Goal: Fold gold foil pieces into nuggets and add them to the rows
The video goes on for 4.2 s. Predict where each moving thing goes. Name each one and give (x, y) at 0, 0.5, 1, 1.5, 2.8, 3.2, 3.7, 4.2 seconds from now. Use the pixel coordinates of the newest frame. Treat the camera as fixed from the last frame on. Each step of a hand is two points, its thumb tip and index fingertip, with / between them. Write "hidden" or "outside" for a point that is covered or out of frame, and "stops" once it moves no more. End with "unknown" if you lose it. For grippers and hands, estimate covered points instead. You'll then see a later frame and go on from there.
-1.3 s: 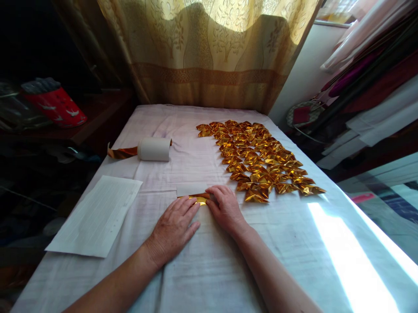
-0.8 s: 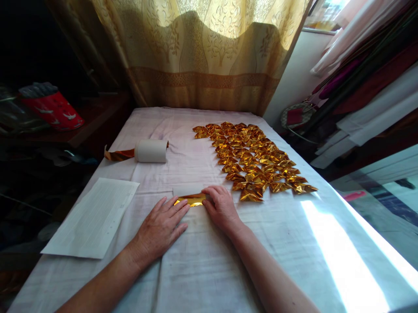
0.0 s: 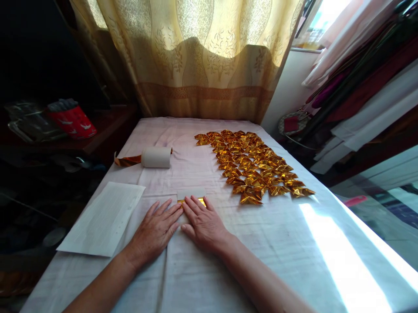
left hand: (176, 224)/(184, 209) (176, 224)/(184, 211) (193, 220)/(195, 212) (190, 218)/(192, 216) (189, 201)/(187, 204) stops
right hand: (181, 225)/(180, 204) (200, 223)/(199, 202) (199, 216)/(191, 206) (200, 211)/(193, 206) (196, 204)/(197, 206) stops

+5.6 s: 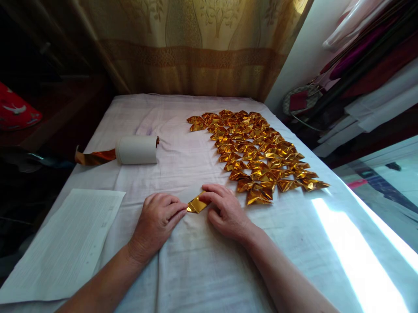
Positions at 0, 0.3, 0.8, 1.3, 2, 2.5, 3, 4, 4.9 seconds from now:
gold foil piece with white backing: (195, 201) (194, 201) (190, 205) (190, 206) (187, 206) stops
left hand: (184, 209)/(187, 208) (181, 208)/(186, 204) (183, 209)/(186, 203) (186, 218)/(189, 210) (187, 229)/(193, 216) (186, 230)/(193, 217) (185, 229)/(194, 214) (188, 230)/(194, 215) (180, 217)/(179, 206)
right hand: (215, 210)/(200, 200) (207, 204)/(200, 198) (198, 209)/(193, 202) (200, 215)/(195, 214) (202, 210)/(198, 210) (199, 208)/(200, 209) (197, 204)/(201, 208) (201, 199)/(198, 201) (194, 218)/(193, 207)

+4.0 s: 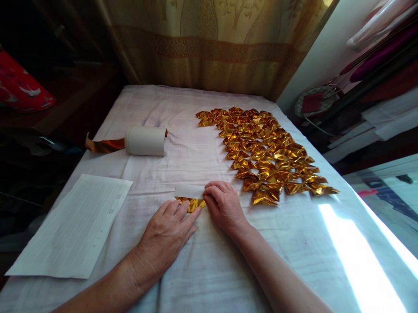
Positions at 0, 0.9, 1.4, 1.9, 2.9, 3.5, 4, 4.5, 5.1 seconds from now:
gold foil piece with white backing: (192, 198) (192, 201) (193, 207) (195, 207) (197, 204) (196, 205) (199, 205) (194, 208) (199, 207)
left hand: (191, 224)/(199, 209) (185, 210)/(185, 200) (189, 212)/(185, 208) (188, 212)/(187, 210) (186, 207)/(186, 208) (186, 206)/(184, 210) (191, 237)/(199, 211) (182, 232)/(184, 218) (195, 210)/(193, 207)
right hand: (206, 195)/(203, 197) (199, 213)/(198, 202) (201, 209)/(199, 205) (202, 203)/(206, 208) (209, 194)/(206, 194) (201, 217)/(201, 194) (200, 220)/(200, 195) (199, 218)/(200, 194) (206, 216)/(204, 200)

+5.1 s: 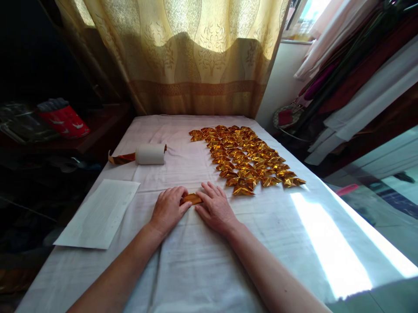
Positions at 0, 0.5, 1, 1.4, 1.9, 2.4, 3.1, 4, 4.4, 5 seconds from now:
left hand: (188, 202)/(187, 199) (190, 207)/(193, 205) (181, 203)/(185, 204) (180, 204)/(185, 206) (182, 208)/(190, 206) (189, 214)/(193, 211) (186, 220)/(193, 213) (188, 223)/(194, 217) (188, 223)/(194, 217) (184, 211)/(187, 212)
right hand: (197, 206)/(195, 194) (202, 203)/(195, 202) (203, 207)/(191, 200) (198, 206)/(190, 206) (198, 205)/(192, 204) (197, 210)/(192, 209) (194, 206)/(195, 206) (192, 208)/(194, 203) (198, 199)/(194, 201) (211, 198)/(199, 188)

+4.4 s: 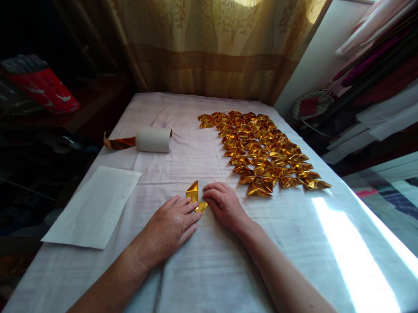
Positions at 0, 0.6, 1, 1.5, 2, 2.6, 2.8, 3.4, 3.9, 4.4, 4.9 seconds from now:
left hand: (196, 224)/(202, 217) (192, 210)/(194, 210) (182, 200)/(188, 198) (194, 214)/(199, 206) (193, 220)/(203, 205) (195, 221)/(204, 202) (196, 221)/(203, 202) (197, 220)/(203, 203) (197, 221)/(205, 205) (193, 218)/(199, 209) (184, 204)/(186, 199)
right hand: (207, 196)/(202, 199) (221, 196)/(208, 183) (207, 202)/(201, 202) (208, 201)/(205, 201) (207, 197)/(206, 199) (206, 195)/(205, 197) (205, 195)/(206, 197) (210, 196)/(210, 190) (214, 195)/(210, 191) (212, 196)/(206, 194) (203, 206)/(197, 198)

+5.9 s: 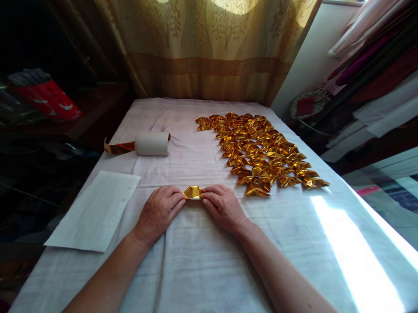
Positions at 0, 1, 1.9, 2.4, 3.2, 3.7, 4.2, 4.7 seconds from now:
gold foil piece with white backing: (193, 193) (195, 193) (196, 194) (196, 191) (189, 161) (186, 162) stops
left hand: (184, 199)/(185, 199) (183, 197)/(191, 191) (184, 201)/(191, 192) (187, 193)/(188, 195) (183, 163)/(182, 163) (177, 165)/(178, 162) stops
right hand: (203, 199)/(198, 199) (202, 193)/(198, 187) (205, 208)/(203, 192) (206, 191)/(203, 193) (196, 159)/(193, 160) (195, 160)/(191, 161) (196, 161)/(193, 161) (196, 162)/(193, 164)

